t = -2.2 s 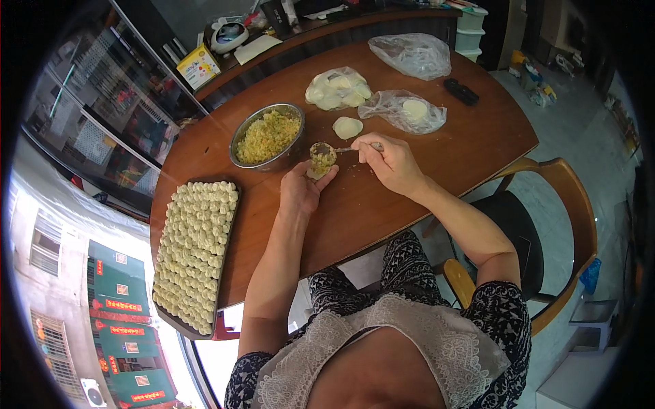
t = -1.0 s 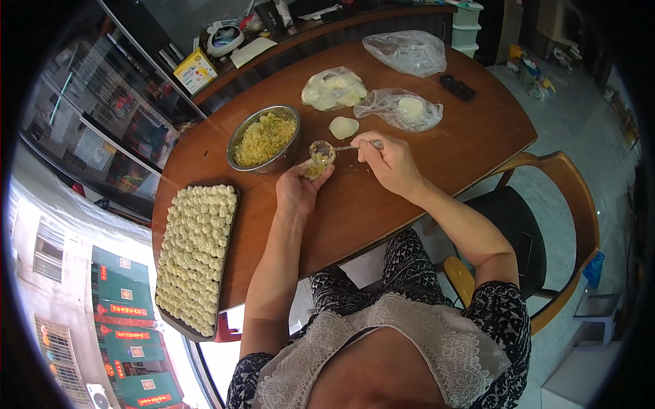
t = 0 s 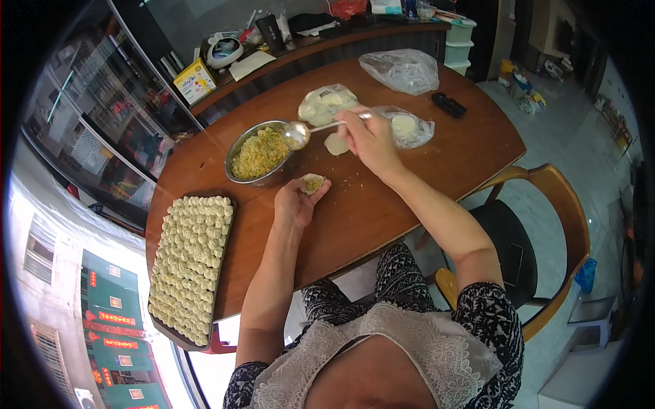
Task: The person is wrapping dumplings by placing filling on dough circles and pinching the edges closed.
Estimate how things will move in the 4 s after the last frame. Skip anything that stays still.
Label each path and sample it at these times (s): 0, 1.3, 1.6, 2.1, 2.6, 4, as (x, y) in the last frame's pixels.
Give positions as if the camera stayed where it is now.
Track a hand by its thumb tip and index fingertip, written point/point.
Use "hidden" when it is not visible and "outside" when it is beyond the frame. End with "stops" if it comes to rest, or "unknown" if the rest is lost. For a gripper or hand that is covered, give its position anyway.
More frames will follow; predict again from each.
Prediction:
metal spoon: (321, 128) (296, 136) stops
dumpling wrapper with filling: (312, 184) (324, 186) (323, 186) (325, 185) (325, 186) (332, 192)
left hand: (301, 179)/(311, 175) (320, 186)/(329, 174) (321, 186)/(329, 175) (323, 186)/(332, 175) (321, 187)/(330, 175) (327, 190)/(339, 178)
right hand: (344, 115)/(337, 122) (333, 178)/(335, 178) (333, 179)/(334, 178) (333, 180)/(335, 178) (329, 179)/(325, 177) (326, 180)/(327, 176)

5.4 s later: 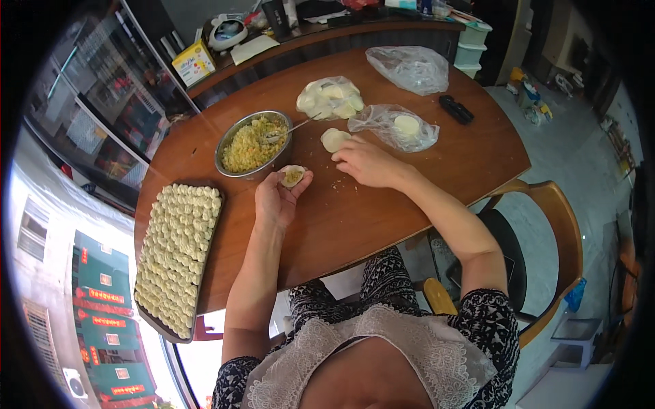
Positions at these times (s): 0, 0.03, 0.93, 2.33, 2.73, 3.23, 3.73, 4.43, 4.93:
dumpling wrapper with filling: (292, 176) (291, 175) (294, 173) (303, 178) (308, 185) (306, 186) (307, 179) stops
left hand: (282, 172)/(294, 166) (282, 172)/(293, 166) (284, 169)/(294, 163) (292, 172)/(305, 168) (299, 174)/(312, 169) stops
right hand: (340, 167)/(338, 158) (344, 172)/(342, 160) (316, 194)/(336, 158) (323, 164)/(333, 165) (304, 174)/(320, 175) (305, 177)/(315, 170) (313, 164)/(313, 157) (318, 166)/(318, 162) (319, 170)/(320, 168)

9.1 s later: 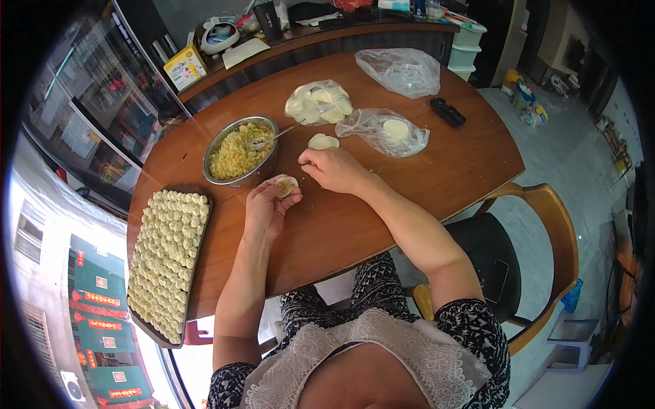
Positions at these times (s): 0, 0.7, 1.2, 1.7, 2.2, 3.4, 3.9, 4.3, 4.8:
left hand: (280, 183)/(288, 176) (279, 183)/(286, 177) (279, 184)/(287, 174) (279, 179)/(288, 171) (281, 179)/(290, 172) (290, 182)/(293, 180) stops
right hand: (305, 167)/(307, 162) (304, 172)/(306, 169) (303, 174)/(304, 169) (305, 177)/(304, 174) (301, 179)/(301, 177) (299, 184)/(302, 180) stops

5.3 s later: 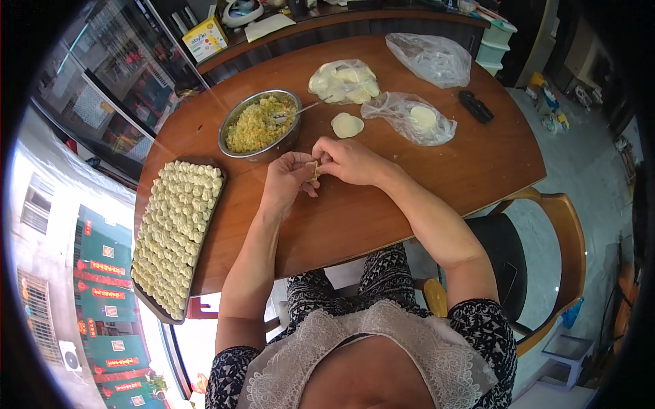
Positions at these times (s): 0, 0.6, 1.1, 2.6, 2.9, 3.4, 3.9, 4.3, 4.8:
dumpling wrapper with filling: (313, 170) (310, 159) (312, 146) (313, 166) (315, 167) (308, 163) (312, 166) (315, 168) (311, 165)
left hand: (313, 168)/(314, 163) (293, 152)/(303, 154) (295, 146)/(300, 153) (309, 157)/(313, 158) (311, 160)/(312, 156) (301, 157)/(305, 155) (307, 158)/(310, 158) (312, 162)/(311, 158) (304, 158)/(307, 157)
right hand: (320, 168)/(323, 161) (320, 153)/(323, 153) (324, 140)/(326, 144) (319, 161)/(321, 158) stops

